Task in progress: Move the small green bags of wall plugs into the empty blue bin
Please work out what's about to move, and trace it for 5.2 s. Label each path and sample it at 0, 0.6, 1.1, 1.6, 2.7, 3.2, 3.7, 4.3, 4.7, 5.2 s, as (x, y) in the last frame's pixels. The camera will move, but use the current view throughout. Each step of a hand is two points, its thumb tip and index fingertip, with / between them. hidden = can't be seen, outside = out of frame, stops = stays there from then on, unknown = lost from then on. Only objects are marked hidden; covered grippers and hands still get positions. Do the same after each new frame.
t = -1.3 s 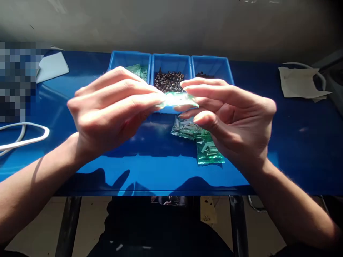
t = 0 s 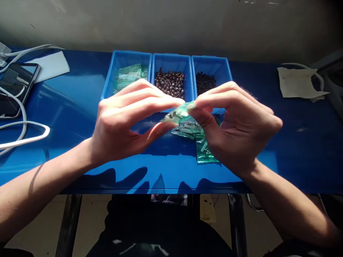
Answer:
small green bag of wall plugs: (178, 114) (131, 72) (137, 72) hidden hidden hidden hidden hidden hidden hidden
small green bag of wall plugs: (185, 129) (185, 129) (186, 125) (178, 127) (173, 97) (134, 71) (139, 72) (135, 69) (137, 68) hidden
small green bag of wall plugs: hidden hidden hidden hidden (189, 124) (189, 124) (189, 125) (188, 126) (191, 126) (192, 109)
left hand: (175, 123)/(185, 110) (123, 64)/(124, 62) (143, 85)/(142, 74) (146, 93)/(145, 65) (153, 92)/(159, 83) (131, 68)/(134, 58) (143, 88)/(143, 71) (137, 78)/(137, 70) (147, 96)/(146, 84) (151, 103)/(172, 58)
right hand: (190, 106)/(187, 114) (190, 113)/(181, 114) (181, 131)/(169, 126) (174, 132)/(168, 130) (187, 113)/(183, 116) (183, 120)/(178, 123) (186, 124)/(176, 122) (180, 127)/(162, 122) (184, 125)/(165, 120) (190, 115)/(184, 108)

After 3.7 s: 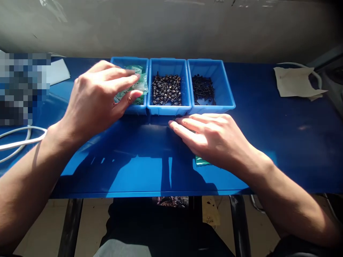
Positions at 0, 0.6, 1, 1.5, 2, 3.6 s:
small green bag of wall plugs: (184, 128) (183, 129) (186, 129) (184, 114) (171, 113) (131, 81)
left hand: (140, 92)/(140, 76) (134, 83)/(134, 75) (144, 100)/(143, 88) (148, 107)/(164, 65) (155, 112)/(167, 108) (140, 90)/(140, 88)
right hand: (184, 126)/(173, 124) (177, 130)/(158, 126) (181, 127)/(161, 123) (185, 118)/(178, 111) (180, 126)/(179, 118) unknown

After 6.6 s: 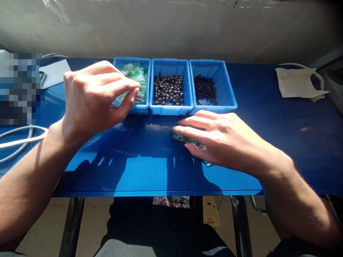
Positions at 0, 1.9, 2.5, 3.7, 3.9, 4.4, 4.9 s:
small green bag of wall plugs: (189, 140) (131, 79) hidden hidden hidden hidden hidden
small green bag of wall plugs: (209, 161) (213, 147) hidden hidden (112, 61) (130, 74) (129, 70)
left hand: (137, 98)/(141, 91) (132, 82)/(125, 65) (138, 92)/(135, 53) unknown
right hand: (187, 139)/(176, 131) (204, 143)/(191, 130) unknown

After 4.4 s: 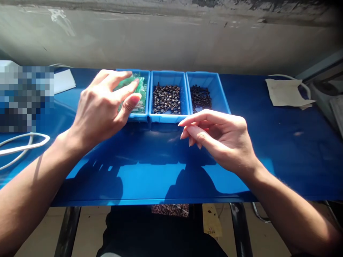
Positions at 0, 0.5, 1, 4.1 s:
left hand: (139, 101)/(138, 82) (149, 113)/(150, 84) (148, 112)/(153, 86) (155, 117)/(152, 114)
right hand: (187, 128)/(180, 128) (190, 119)/(178, 122) (167, 176)/(164, 181) (204, 171)/(182, 172)

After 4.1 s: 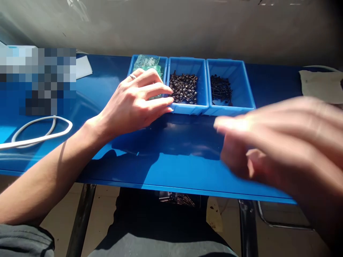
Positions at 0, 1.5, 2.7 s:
left hand: (172, 106)/(168, 104) (167, 113)/(179, 107) (160, 107)/(183, 102)
right hand: (226, 163)/(207, 159) (195, 118)/(189, 121) (205, 108)/(191, 112)

